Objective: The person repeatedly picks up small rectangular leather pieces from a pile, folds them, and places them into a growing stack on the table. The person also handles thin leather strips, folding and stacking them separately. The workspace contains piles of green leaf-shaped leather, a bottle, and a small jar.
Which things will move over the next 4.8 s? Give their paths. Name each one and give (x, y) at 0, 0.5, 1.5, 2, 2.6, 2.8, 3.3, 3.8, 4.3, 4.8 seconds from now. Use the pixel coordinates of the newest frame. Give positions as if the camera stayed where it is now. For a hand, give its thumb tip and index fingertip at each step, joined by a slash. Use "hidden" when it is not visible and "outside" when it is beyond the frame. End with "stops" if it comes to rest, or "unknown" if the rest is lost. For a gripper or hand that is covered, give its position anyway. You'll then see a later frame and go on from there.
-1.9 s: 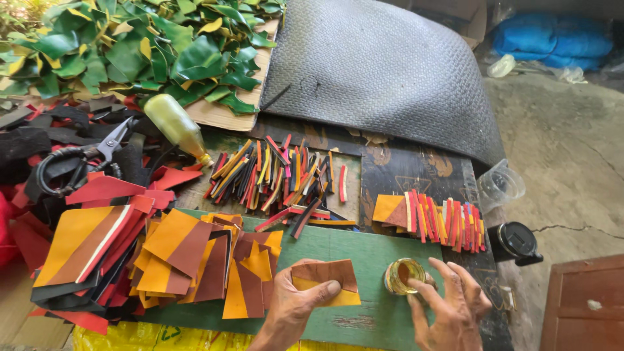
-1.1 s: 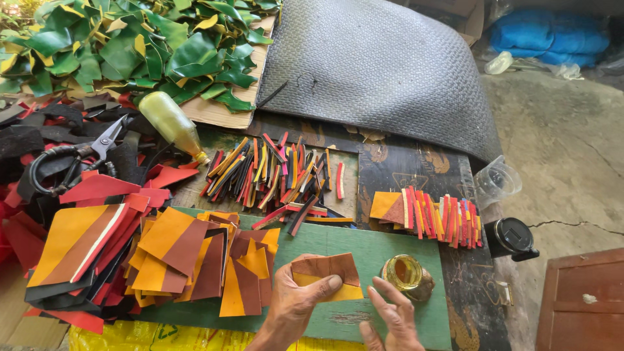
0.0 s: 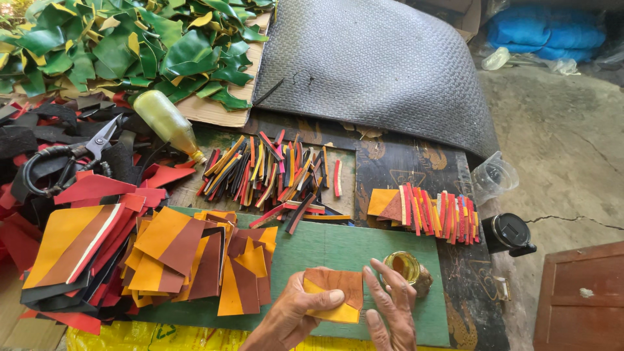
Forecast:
yellow and brown leather piece: (334, 293) (324, 278) (364, 209) (393, 206) (397, 207) (387, 206) stops
red and white leather strip: hidden hidden hidden hidden hidden hidden hidden hidden (333, 171) (306, 138)
red, white and black leather strip: hidden hidden hidden hidden hidden hidden hidden hidden (331, 194) (326, 147)
black and brown leather strip: hidden hidden hidden hidden hidden hidden hidden hidden (331, 191) (328, 144)
left hand: (335, 292)/(336, 273) (324, 276)/(326, 263) (350, 205)/(353, 199) (393, 199)/(390, 194) (389, 205)/(386, 202) (382, 185)/(382, 182) (340, 181)/(333, 184) (313, 195)/(312, 198) (328, 168)/(326, 167) (304, 128)/(301, 129)
right hand: (368, 311)/(369, 272) (371, 330)/(360, 306) (441, 299)/(431, 284) (425, 295)/(410, 280) (417, 292)/(403, 280) stops

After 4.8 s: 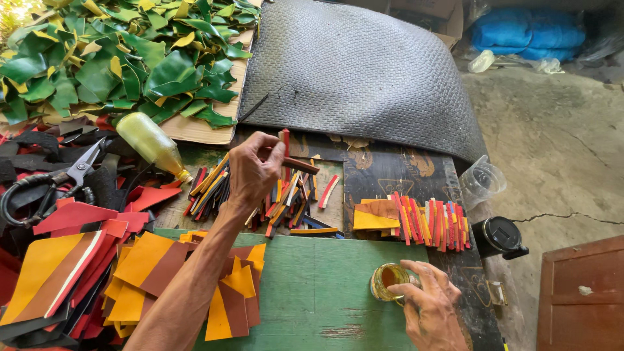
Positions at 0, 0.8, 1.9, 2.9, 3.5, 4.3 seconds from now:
red and white leather strip: (286, 154) (305, 180) (310, 248) (338, 317) (336, 313) (338, 303)
red, white and black leather strip: (300, 166) (316, 240) (297, 264) stops
black and brown leather strip: (300, 164) (317, 237) (316, 250) stops
left hand: (282, 145)/(280, 145) (297, 171)/(292, 160) (301, 247)/(308, 241) (330, 326)/(337, 292) (331, 323)/(337, 287) (336, 325)/(338, 279)
right hand: (409, 304)/(393, 292) (337, 244)/(350, 205) (412, 301)/(396, 292) (349, 321)/(354, 282) (346, 335)/(347, 302) (351, 342)/(359, 298)

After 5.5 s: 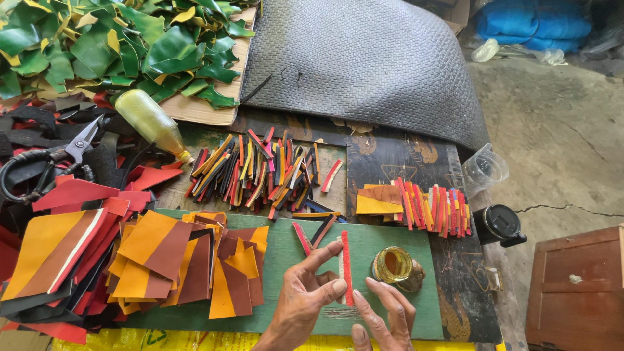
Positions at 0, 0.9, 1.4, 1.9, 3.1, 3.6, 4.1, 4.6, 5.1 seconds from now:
yellow and brown tapered leather piece: (230, 290) (230, 290) (230, 290) (230, 290) (230, 290) (242, 298) (312, 309) (322, 288) (325, 291)
red and white leather strip: (346, 268) (348, 259) (394, 195) (402, 197) (395, 200) stops
left hand: (345, 287)/(343, 247) (349, 277)/(343, 239) (393, 200)/(388, 176) (402, 206)/(397, 183) (236, 288)/(251, 263) (250, 284)/(253, 278) (308, 296)/(320, 252) (317, 294)/(303, 261) (315, 295)/(306, 266)
right hand: (352, 323)/(352, 294) (356, 323)/(362, 283) (423, 321)/(422, 295) (415, 302)/(413, 282) (423, 283)/(405, 278) (427, 280)/(405, 274) (345, 312)/(367, 272) (348, 319)/(371, 286) (354, 313)/(372, 284)

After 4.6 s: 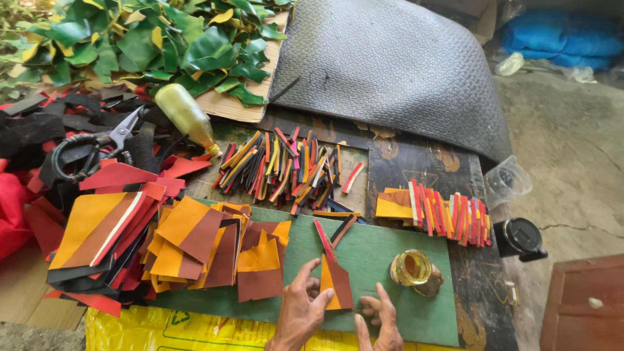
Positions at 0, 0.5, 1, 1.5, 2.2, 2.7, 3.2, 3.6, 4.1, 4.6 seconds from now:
yellow and brown tapered leather piece: (335, 284) (338, 287) (350, 299) (344, 284) (345, 281) (339, 269) (339, 270) (345, 276) (377, 203) (397, 199)
left hand: (331, 289)/(318, 257) (329, 290)/(321, 262) (324, 296)/(334, 269) (346, 301)/(349, 274) (347, 294)/(350, 269) (341, 283)/(341, 258) (343, 284)/(342, 259) (349, 290)/(350, 265) (374, 207)/(370, 194) (395, 204)/(390, 191)
right hand: (358, 316)/(382, 286) (365, 311)/(383, 284) (359, 314)/(400, 271) (368, 307)/(392, 275) (371, 314)/(372, 285) (364, 322)/(363, 297) (379, 319)/(374, 292) (374, 314)/(374, 275) (425, 290)/(414, 273) (430, 291)/(415, 276)

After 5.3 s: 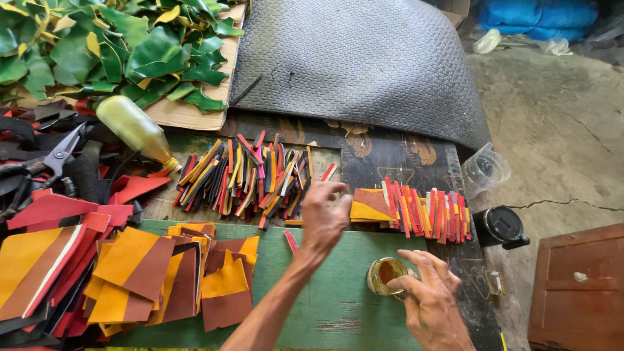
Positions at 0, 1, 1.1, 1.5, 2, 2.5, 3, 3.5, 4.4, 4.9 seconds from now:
red, white and black leather strip: (292, 244) (308, 259) (311, 264) (308, 290) (314, 275) (320, 293) (336, 305) (340, 309) (332, 295) (338, 293)
left hand: (349, 198)/(344, 190) (307, 256)/(305, 253) (307, 261)/(307, 258) (306, 281)/(300, 282) (311, 291)/(310, 282) (319, 305)/(323, 278) (329, 321)/(337, 283) (334, 324)/(342, 286) (330, 312)/(333, 273) (334, 313)/(337, 271)
right hand: (409, 297)/(394, 286) (410, 295)/(391, 286) (409, 294)/(391, 285) (394, 309)/(388, 288) (396, 304)/(392, 286) (396, 304)/(391, 286) (352, 313)/(360, 280) (350, 311)/(356, 277) (363, 327)/(355, 309) (353, 318)/(357, 280)

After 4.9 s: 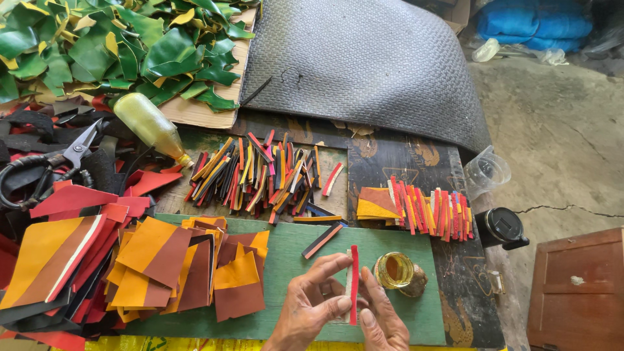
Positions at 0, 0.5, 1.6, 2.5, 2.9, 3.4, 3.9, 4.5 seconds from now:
red, white and black leather strip: (353, 285) (352, 276) (348, 269) (353, 290) (359, 297) (361, 290) (359, 208) (392, 201)
left hand: (350, 303)/(351, 263) (351, 294)/(348, 253) (348, 285)/(345, 249) (341, 303)/(356, 267) (346, 311)/(362, 274) (355, 305)/(361, 267) (360, 221)/(350, 192) (395, 208)/(385, 187)
right hand: (366, 310)/(369, 274) (361, 316)/(363, 279) (380, 329)/(367, 284) (374, 308)/(368, 267) (385, 303)/(378, 261) (379, 319)/(373, 277) (416, 326)/(403, 303) (425, 327)/(417, 298)

